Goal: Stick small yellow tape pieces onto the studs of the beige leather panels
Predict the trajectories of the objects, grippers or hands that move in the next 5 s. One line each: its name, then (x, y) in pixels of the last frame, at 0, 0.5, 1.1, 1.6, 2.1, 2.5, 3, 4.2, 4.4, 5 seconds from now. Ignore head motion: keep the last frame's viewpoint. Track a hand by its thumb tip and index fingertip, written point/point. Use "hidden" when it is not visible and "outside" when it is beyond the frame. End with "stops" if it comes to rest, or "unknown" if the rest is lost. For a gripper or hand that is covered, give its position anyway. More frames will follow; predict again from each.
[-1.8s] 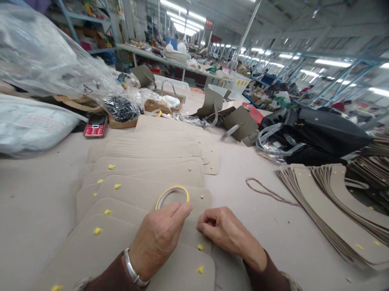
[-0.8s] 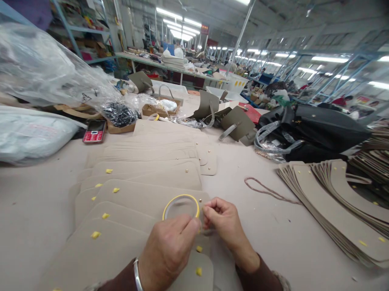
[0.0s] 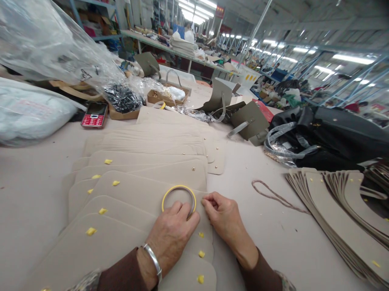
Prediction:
yellow tape roll: (179, 203) (175, 205) (174, 212) (172, 211) (177, 204) (173, 192) (170, 194) (168, 199) (167, 195) (177, 211)
small yellow tape piece: (202, 200) (202, 202) (198, 234) (198, 234) (198, 234) (198, 234) (198, 234) (198, 234) hidden hidden
small yellow tape piece: hidden hidden hidden hidden (205, 197) (198, 195) (201, 228) stops
left hand: (191, 221)/(192, 224) (185, 221)/(189, 225) (190, 223)/(202, 203) (188, 223)/(193, 226) (189, 219)/(193, 224) (186, 209)/(186, 211) (182, 207)/(185, 210) (182, 209)/(185, 216) (181, 208)/(184, 214) (193, 225)/(200, 203)
right hand: (206, 201)/(204, 200) (206, 202)/(203, 206) (206, 218)/(198, 212) (203, 224)/(193, 226) (201, 195)/(203, 201) (199, 196)/(197, 199) (203, 192)/(203, 194) (201, 195)/(199, 200) (206, 217)/(202, 224) (205, 222)/(197, 216)

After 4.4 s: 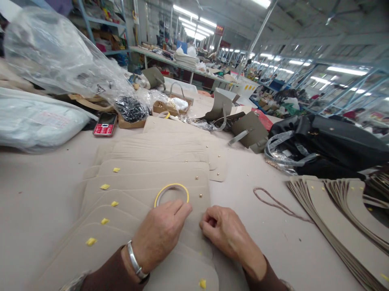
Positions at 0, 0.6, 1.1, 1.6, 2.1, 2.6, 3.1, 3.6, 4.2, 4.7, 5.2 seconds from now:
yellow tape roll: (172, 200) (183, 216) (180, 214) (179, 204) (180, 203) (180, 204) (177, 202) (183, 209) (177, 205) (176, 205) (170, 201)
small yellow tape piece: hidden hidden hidden (206, 202) (200, 199) (201, 203) hidden hidden (201, 232) stops
left hand: (186, 214)/(188, 220) (198, 230)/(204, 209) (194, 223)/(195, 233) (194, 220)/(195, 227) (193, 221)/(194, 223) (189, 221)/(193, 223) (189, 214)/(199, 207) (196, 224)/(203, 212) (190, 224)/(191, 229) (188, 226)/(188, 228) (183, 216)/(185, 219)
right hand: (209, 223)/(206, 231) (209, 228)/(201, 221) (208, 225)/(201, 229) (208, 200)/(207, 205) (203, 201)/(200, 206) (205, 206)/(201, 207) (205, 224)/(204, 231) (206, 221)/(198, 225) (202, 207)/(202, 211) (201, 208)/(198, 215) (203, 210)/(199, 213)

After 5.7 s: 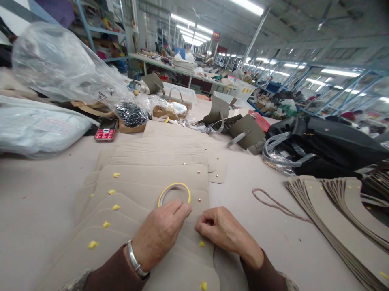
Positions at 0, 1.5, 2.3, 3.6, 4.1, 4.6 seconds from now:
yellow tape roll: (174, 200) (178, 206) (178, 206) (179, 206) (176, 200) (175, 200)
left hand: (186, 214)/(189, 218) (190, 222)/(192, 225) (187, 223)/(190, 224) (194, 216)/(195, 224) (190, 218)/(189, 219) (188, 216)/(189, 218)
right hand: (201, 226)/(205, 236) (202, 206)/(200, 211) (202, 204)/(198, 207) (202, 214)/(198, 218) (201, 203)/(200, 208) (201, 202)/(204, 197)

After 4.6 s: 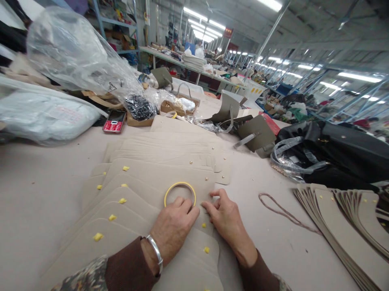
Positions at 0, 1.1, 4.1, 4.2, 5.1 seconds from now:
yellow tape roll: (180, 198) (191, 198) hidden hidden (183, 202)
left hand: (192, 216)/(193, 217) (202, 217)/(209, 205) unknown
right hand: (206, 202)/(209, 197) (212, 210)/(205, 210) unknown

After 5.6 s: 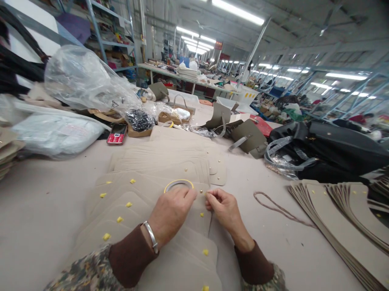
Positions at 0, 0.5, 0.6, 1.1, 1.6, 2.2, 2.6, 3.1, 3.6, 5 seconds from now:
yellow tape roll: (179, 193) (174, 196) (173, 197) (174, 199) (173, 200) (175, 194) (178, 202) (178, 202) (178, 201) (169, 196)
small yellow tape piece: (206, 194) (205, 199) (203, 209) (197, 217) (199, 219) hidden hidden hidden hidden hidden
left hand: (193, 200)/(192, 205) (186, 207)/(189, 211) (185, 209)/(187, 214) (186, 211)/(187, 215) (186, 211)/(187, 215) (185, 208)/(192, 207) (190, 213)/(198, 194) (191, 212)/(191, 221) (188, 216)/(190, 218) (176, 208)/(181, 214)
right hand: (207, 193)/(205, 197) (205, 199)/(205, 204) (203, 208)/(205, 213) (201, 217)/(199, 224) (204, 221)/(201, 225) (199, 223)/(205, 240) (200, 211)/(193, 208) (200, 213)/(196, 216) (203, 203)/(203, 210) (203, 217)/(199, 222)

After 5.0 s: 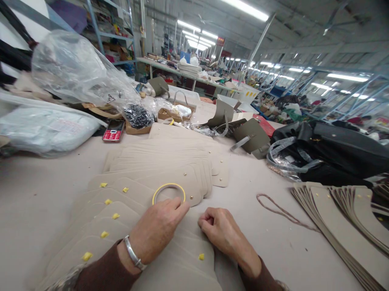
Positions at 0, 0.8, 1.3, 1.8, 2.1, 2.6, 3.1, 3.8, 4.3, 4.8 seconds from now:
yellow tape roll: (169, 199) (174, 208) (171, 201) (168, 194) (168, 195) (168, 194) (163, 200) (168, 200) (160, 217) (155, 207)
small yellow tape piece: hidden hidden (193, 197) (191, 198) (190, 198) (190, 199) hidden hidden hidden (196, 221)
left hand: (176, 212)/(182, 218) (190, 220)/(196, 208) (184, 211)/(185, 217) (181, 210)/(180, 212) (180, 212)/(181, 214) (179, 210)/(181, 213) (176, 210)/(179, 217) (179, 214)/(180, 220) (184, 234)/(181, 234) (162, 221)/(170, 226)
right hand: (205, 220)/(201, 226) (198, 216)/(191, 219) (194, 200)/(195, 204) (193, 199)/(191, 202) (192, 198)/(189, 202) (195, 202)/(191, 203) (197, 207)/(194, 212) (198, 220)/(192, 225) (195, 222)/(191, 231) (200, 222)/(196, 225)

